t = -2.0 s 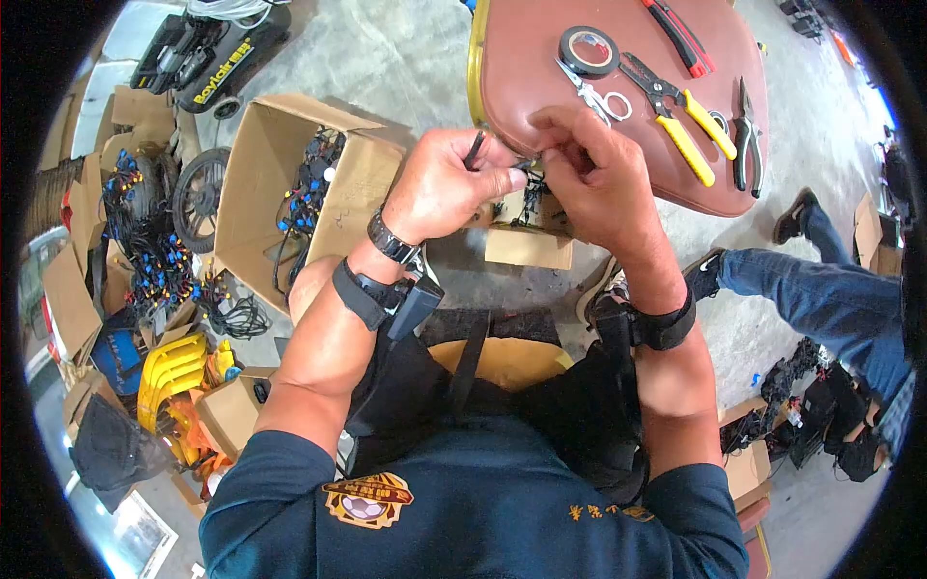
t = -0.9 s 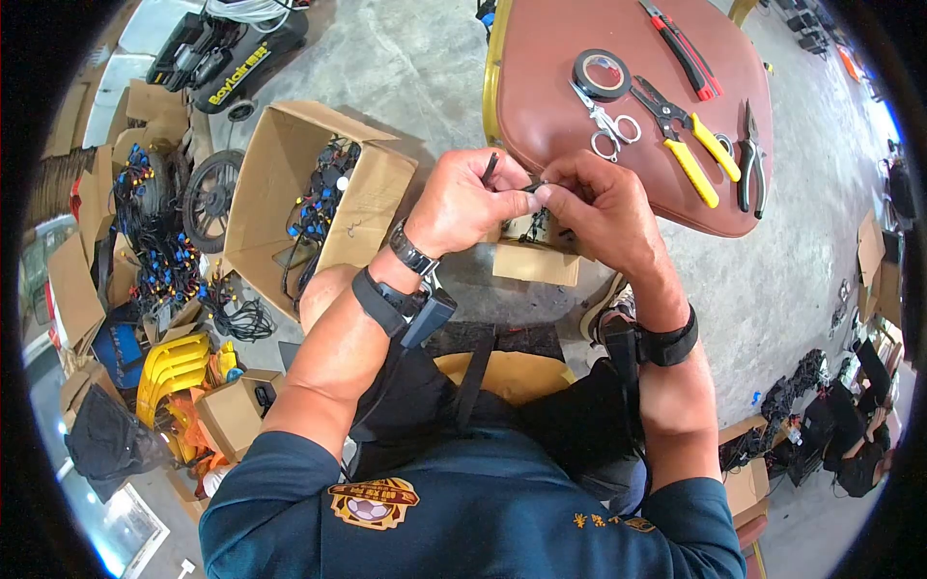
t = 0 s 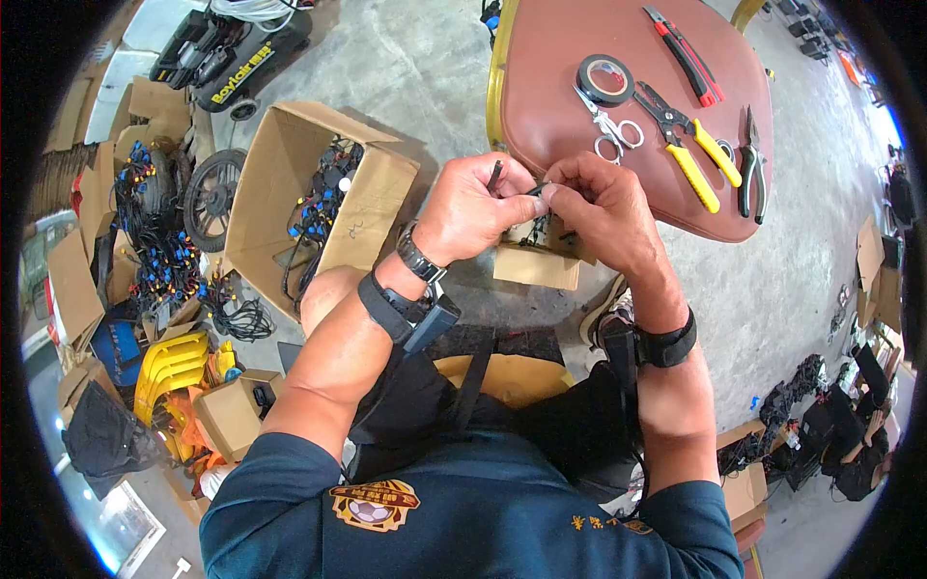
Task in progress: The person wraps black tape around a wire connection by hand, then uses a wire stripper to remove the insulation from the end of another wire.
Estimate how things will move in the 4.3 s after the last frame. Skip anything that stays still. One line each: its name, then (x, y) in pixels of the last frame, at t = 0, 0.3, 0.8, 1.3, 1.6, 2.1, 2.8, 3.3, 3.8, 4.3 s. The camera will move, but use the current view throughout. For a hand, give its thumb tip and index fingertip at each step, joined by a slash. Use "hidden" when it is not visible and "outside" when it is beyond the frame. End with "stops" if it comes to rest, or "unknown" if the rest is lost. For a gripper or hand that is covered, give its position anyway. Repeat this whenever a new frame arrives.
yellow-handled wire stripper: (681, 135) (681, 135) (681, 135) (681, 135) (681, 135) (681, 135) (678, 133) (687, 140) (675, 154) (517, 185)
short black cable with blue connector: (533, 191) (534, 192) (532, 214) (532, 221) (532, 219) (538, 210) (493, 210) (480, 197) (459, 198) (478, 200)
long black cable with yellow connector: (494, 177) (495, 177) (512, 202) (512, 208) (509, 207) (497, 199) (460, 183) (435, 168) (424, 159) (443, 163)
left hand: (539, 206)/(529, 195) (538, 207)/(530, 196) (535, 225)/(517, 220) (533, 234)/(515, 228) (529, 232)/(517, 221) (537, 225)/(526, 222) (507, 183)/(524, 204) (479, 170)/(497, 176) (463, 157)/(480, 173) (486, 165)/(498, 176)
right hand: (553, 195)/(550, 187) (557, 194)/(551, 186) (563, 214)/(557, 211) (563, 222)/(556, 228) (558, 220)/(552, 225) (559, 205)/(557, 205) (690, 147)/(696, 135) (696, 160)/(708, 153) (702, 171)/(673, 152) (547, 223)/(537, 219)

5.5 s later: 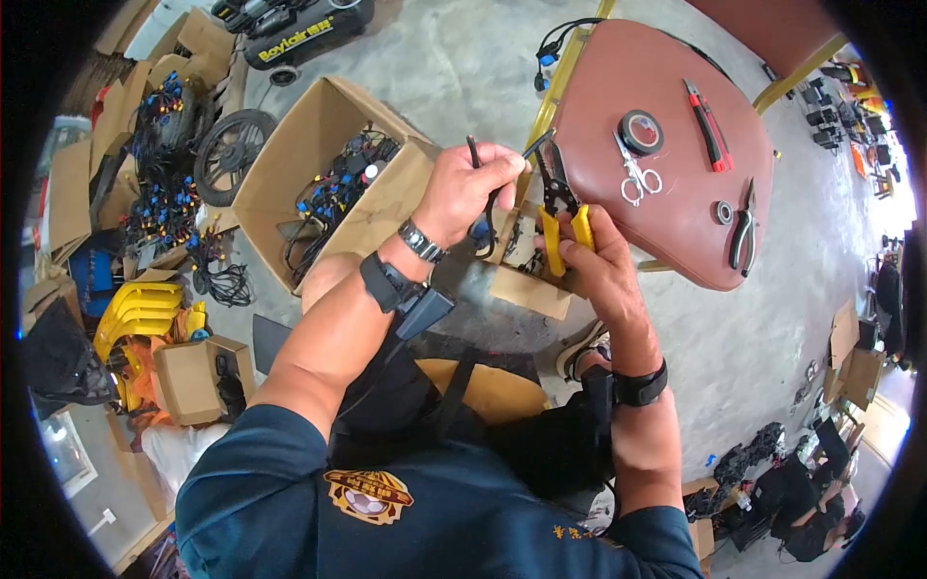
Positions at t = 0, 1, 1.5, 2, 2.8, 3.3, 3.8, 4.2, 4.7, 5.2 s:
yellow-handled wire stripper: (561, 211) (563, 212) (561, 214) (561, 216) (563, 216) (563, 226) (562, 224) (560, 223) (561, 229) (574, 250)
short black cable with blue connector: (497, 193) (514, 185) (534, 180) (535, 184) (533, 180) (536, 195) (536, 198) (532, 200) (542, 204) (555, 221)
long black cable with yellow connector: (474, 153) (477, 160) (483, 171) (486, 174) (478, 177) (479, 188) (478, 186) (478, 187) (486, 198) (509, 217)
left hand: (517, 160)/(525, 171) (529, 175)/(532, 186) (531, 184)/(531, 189) (533, 187)/(533, 191) (530, 183)/(530, 192) (531, 199)/(530, 208) (528, 200)/(530, 213) (526, 201)/(527, 213) (535, 211)/(533, 218) (551, 228)/(550, 233)
right hand: (566, 244)/(561, 221) (570, 245)/(571, 222) (566, 248)/(568, 221) (566, 248)/(566, 227) (568, 248)/(574, 218) (565, 259)/(579, 216) (568, 255)/(584, 215) (574, 250)/(579, 211) (568, 256)/(578, 219) (572, 278)/(592, 251)

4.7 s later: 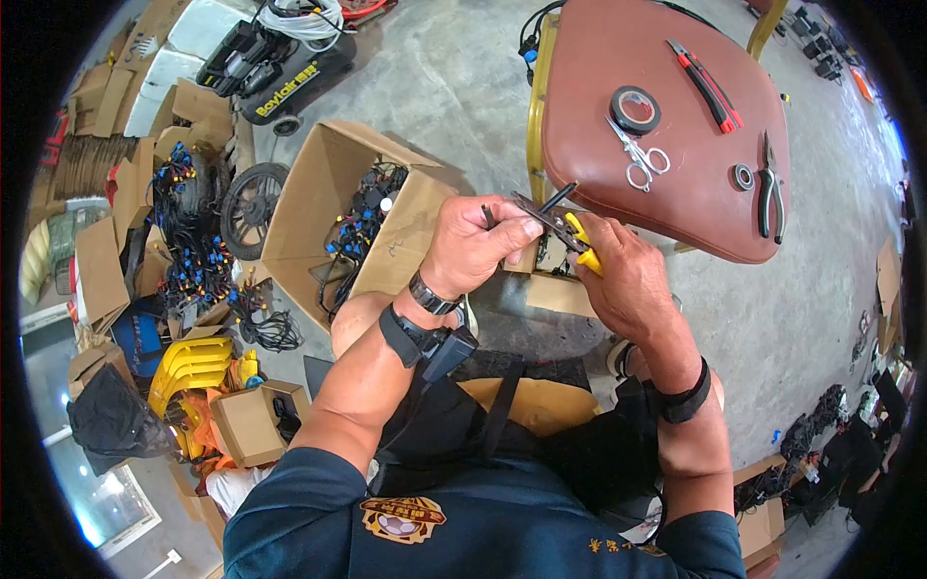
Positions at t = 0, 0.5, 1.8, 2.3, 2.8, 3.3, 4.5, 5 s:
yellow-handled wire stripper: (568, 236) (586, 255) (607, 279) (629, 266) (588, 257) (572, 256) stops
short black cable with blue connector: (539, 216) (558, 229) (574, 288) (583, 242) (522, 264) (535, 259) (537, 247) (536, 244)
long black cable with yellow connector: (488, 217) (517, 232) (666, 92) (668, 157) stops
left hand: (533, 225)/(533, 232) (555, 238)/(557, 243) (726, 213)/(717, 199) (638, 194)/(635, 183) (531, 233)/(549, 260) (528, 264)/(542, 276) (536, 252)/(543, 255) (530, 250)/(544, 257)
right hand: (581, 263)/(584, 221) (590, 285)/(607, 251) (606, 297)/(628, 286) (623, 282)/(642, 273) (582, 271)/(587, 239) (590, 265)/(576, 225) (589, 281)/(593, 234) (592, 279)/(594, 237)

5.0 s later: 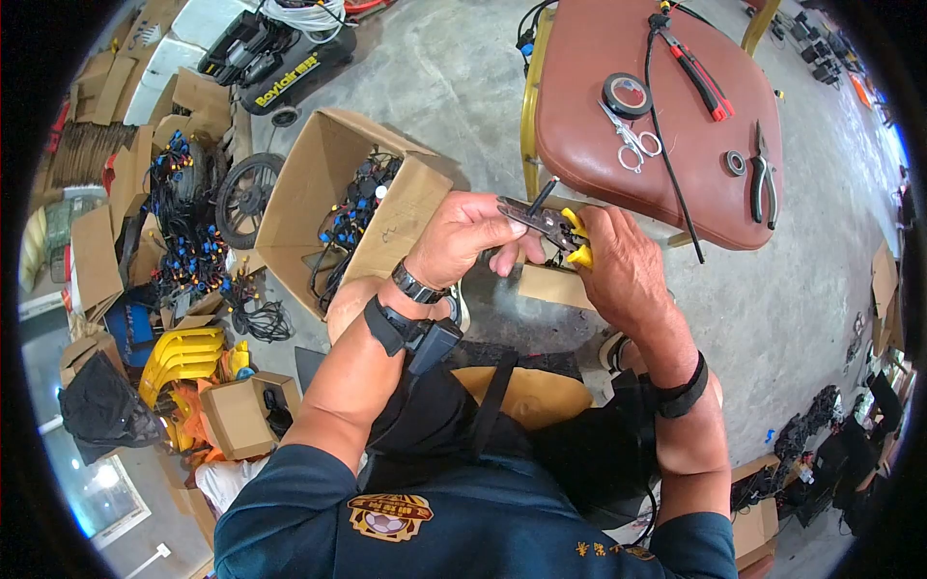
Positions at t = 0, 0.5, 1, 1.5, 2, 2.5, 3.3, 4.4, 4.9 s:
left hand: (521, 222)/(535, 231) (528, 229)/(530, 238) (527, 222)/(535, 232) (523, 223)/(529, 237) (535, 230)/(532, 242) (533, 230)/(527, 239) (529, 231)/(534, 245) (536, 229)/(539, 243) (540, 224)/(541, 233)
right hand: (584, 258)/(586, 215) (576, 268)/(585, 225) (590, 260)/(591, 222) (585, 258)/(585, 223) (574, 270)/(588, 242) (576, 268)/(587, 253) (592, 250)/(584, 222) (577, 263)/(580, 236) (582, 260)/(588, 233)

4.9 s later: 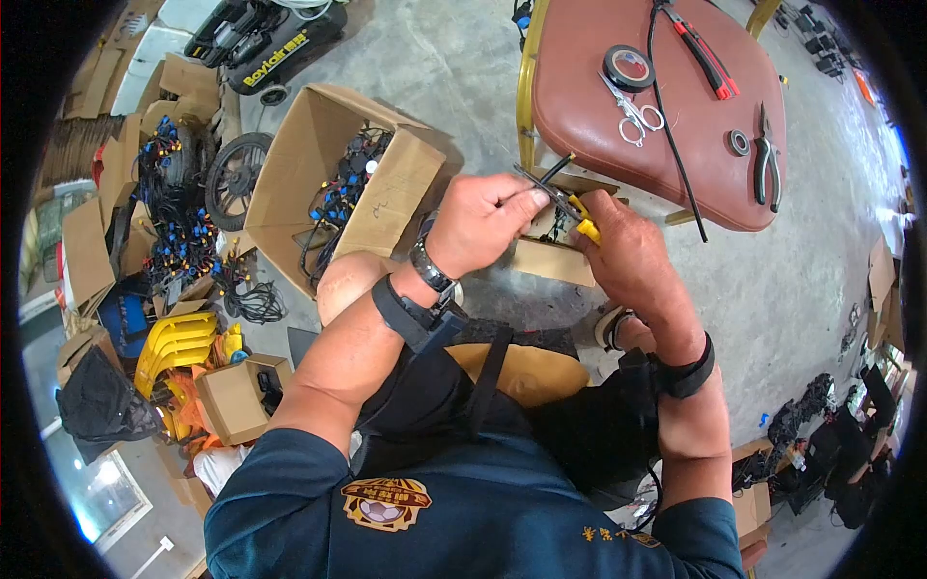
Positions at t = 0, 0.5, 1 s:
left hand: (538, 196)/(539, 206) (534, 203)/(535, 217) (540, 205)/(523, 217)

